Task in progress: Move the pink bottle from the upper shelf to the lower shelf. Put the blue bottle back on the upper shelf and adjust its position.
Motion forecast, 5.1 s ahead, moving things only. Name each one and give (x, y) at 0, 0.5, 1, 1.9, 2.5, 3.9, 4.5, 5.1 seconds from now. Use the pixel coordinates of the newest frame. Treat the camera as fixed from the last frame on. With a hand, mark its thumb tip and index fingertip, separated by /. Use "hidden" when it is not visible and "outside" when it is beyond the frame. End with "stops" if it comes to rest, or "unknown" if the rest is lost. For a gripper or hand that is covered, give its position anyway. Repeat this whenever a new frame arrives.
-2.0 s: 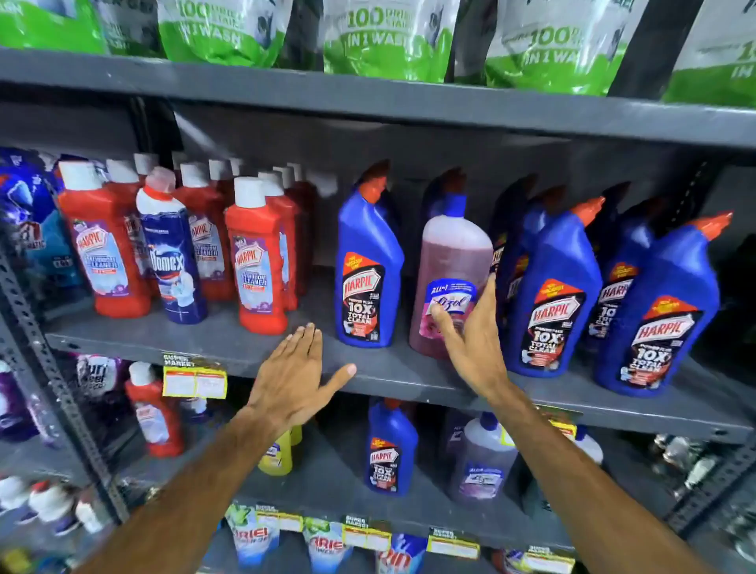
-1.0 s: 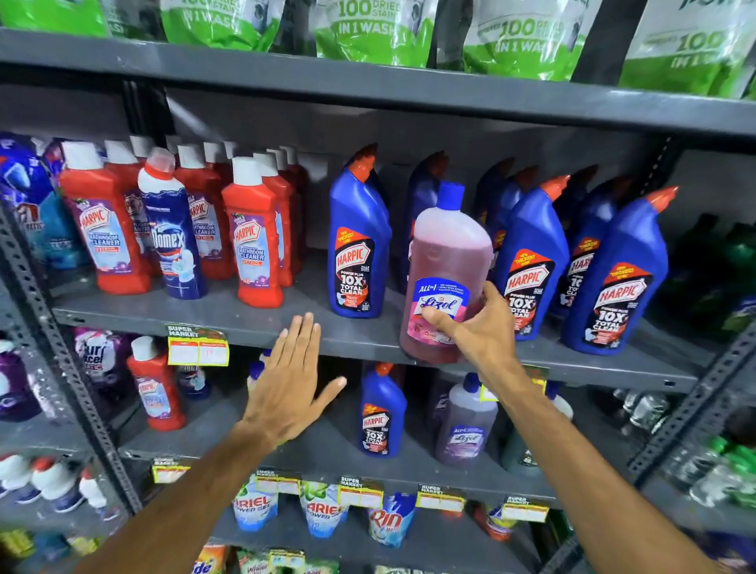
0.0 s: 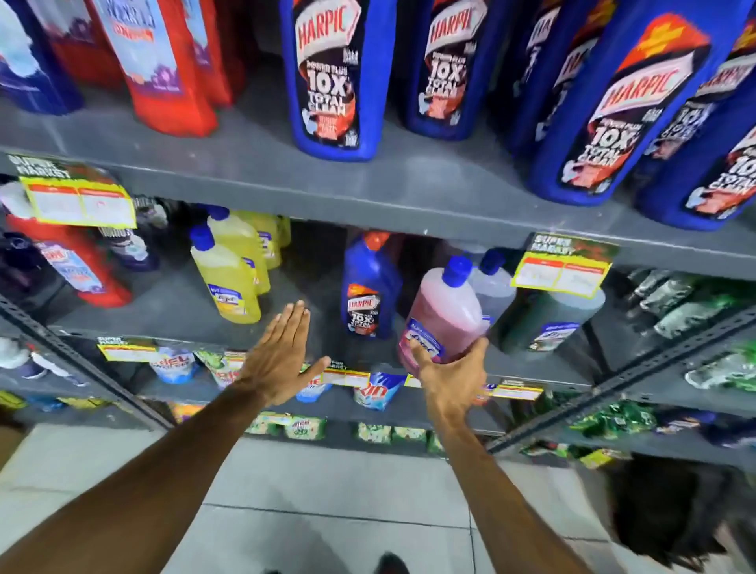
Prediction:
pink Lizol bottle: (443, 317) (428, 302) (425, 296) (432, 301) stops
blue Harpic bottle: (370, 288) (370, 288) (370, 288) (363, 287) (361, 318) (464, 61) (459, 71) (453, 75)
left hand: (326, 356)/(302, 312) (335, 354)/(309, 315) (334, 356)/(308, 317) (335, 354)/(311, 318) (324, 375)/(293, 319) (330, 193)/(274, 125) stops
right hand: (408, 341)/(455, 333) (402, 324)/(442, 328) (398, 319)/(438, 320) (362, 286)/(382, 257) (356, 323)/(378, 287) outside (437, 136)/(489, 77) (435, 158)/(469, 110)

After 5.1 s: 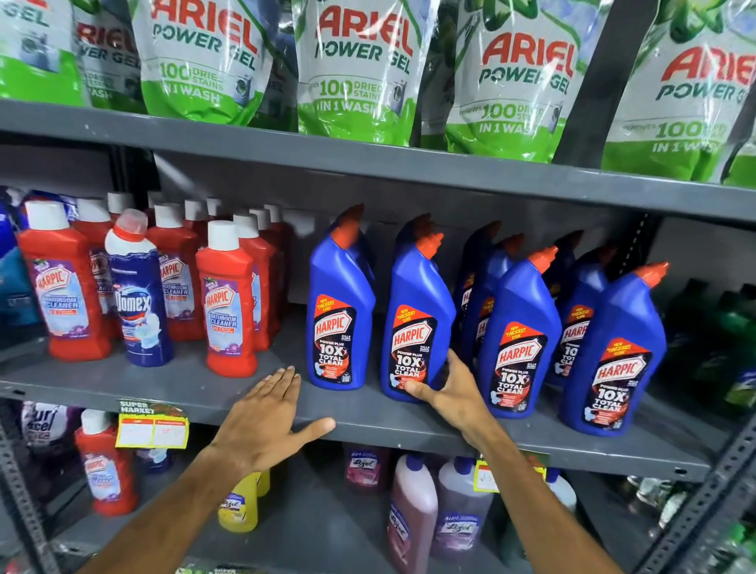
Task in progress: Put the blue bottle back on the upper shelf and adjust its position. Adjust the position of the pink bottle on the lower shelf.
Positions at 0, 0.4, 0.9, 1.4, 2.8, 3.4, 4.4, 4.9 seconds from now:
pink Lizol bottle: (412, 516) (412, 516) (412, 516) (412, 516) (373, 486) (363, 481) stops
left hand: (330, 419)/(295, 367) (331, 420)/(296, 368) (332, 420)/(297, 368) (323, 477)/(290, 409) (319, 571)/(295, 521) (319, 571)/(297, 520) (319, 571)/(296, 518) outside/(261, 515)
right hand: (402, 388)/(423, 353) (402, 390)/(424, 353) (403, 388)/(423, 352) (421, 439)/(440, 400) (360, 536)/(385, 512) (356, 537)/(371, 507) (353, 544)/(382, 497) (336, 559)/(357, 516)

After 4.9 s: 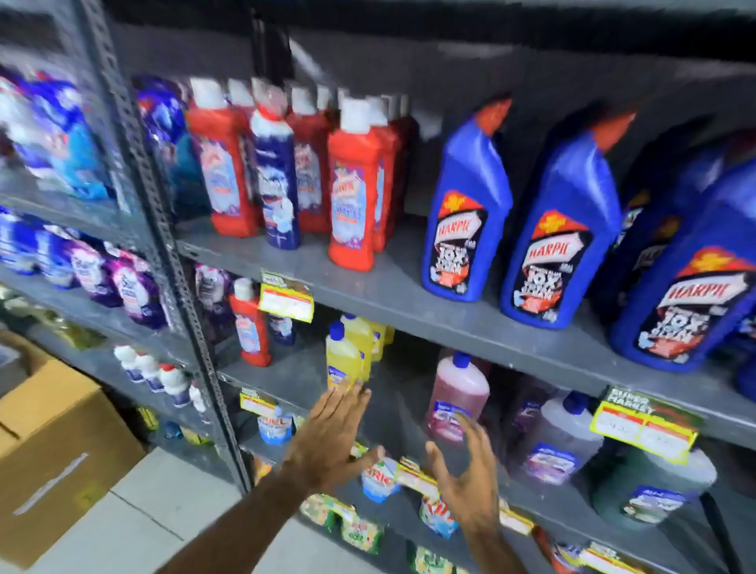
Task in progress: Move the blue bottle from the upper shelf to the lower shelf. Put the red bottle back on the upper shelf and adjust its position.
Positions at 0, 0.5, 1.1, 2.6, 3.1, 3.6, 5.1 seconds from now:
dark blue Domex bottle: (275, 172) (275, 172) (263, 173) (185, 230) (246, 334) (286, 332) (267, 330)
left hand: (381, 449)/(364, 393) (257, 353)/(230, 291) (211, 270)/(201, 217) (196, 345)/(186, 300) (233, 387)/(220, 352) (252, 384)/(236, 358) (251, 389)/(233, 360)
right hand: (427, 446)/(451, 418) (305, 308)/(313, 274) (263, 214)/(301, 191) (193, 278)/(223, 254) (254, 369)/(272, 351) (289, 363)/(303, 345) (240, 346)/(260, 332)

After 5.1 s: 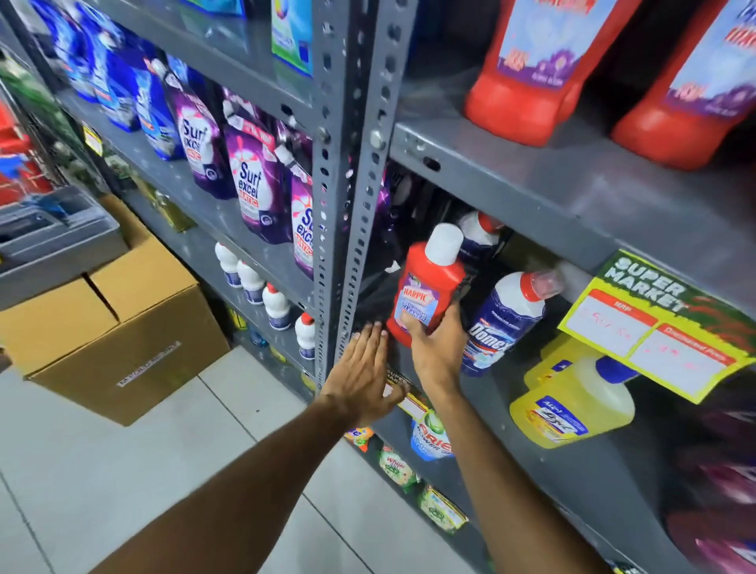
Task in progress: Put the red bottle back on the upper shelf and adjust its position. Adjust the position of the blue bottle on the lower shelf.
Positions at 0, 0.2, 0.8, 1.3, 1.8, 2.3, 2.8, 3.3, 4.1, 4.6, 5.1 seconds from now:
dark blue Domex bottle: (502, 322) (502, 322) (502, 322) (502, 322) (502, 322) (502, 322) (502, 322) (502, 322) (502, 322) (497, 318) (441, 283)
red Harpic bottle: (425, 289) (421, 319) (530, 241) (653, 80) (641, 92) (624, 96) (620, 101) (618, 101) (685, 94) stops
left hand: (407, 383)/(382, 328) (399, 409)/(377, 345) (425, 312)/(414, 197) (517, 225)/(470, 96) (518, 223)/(465, 118) (527, 221)/(476, 99) (527, 219)/(476, 98) (526, 214)/(478, 93) (404, 388)/(392, 328) (405, 366)/(386, 318) (406, 367)/(387, 320)
right hand: (404, 318)/(432, 303) (401, 353)/(426, 334) (505, 314)/(568, 270) (740, 50)/outside (716, 54)/outside (614, 170)/(693, 106) (618, 170)/(697, 108) (639, 168)/outside (470, 384)/(510, 351) (462, 360)/(488, 344) (417, 328)/(441, 313)

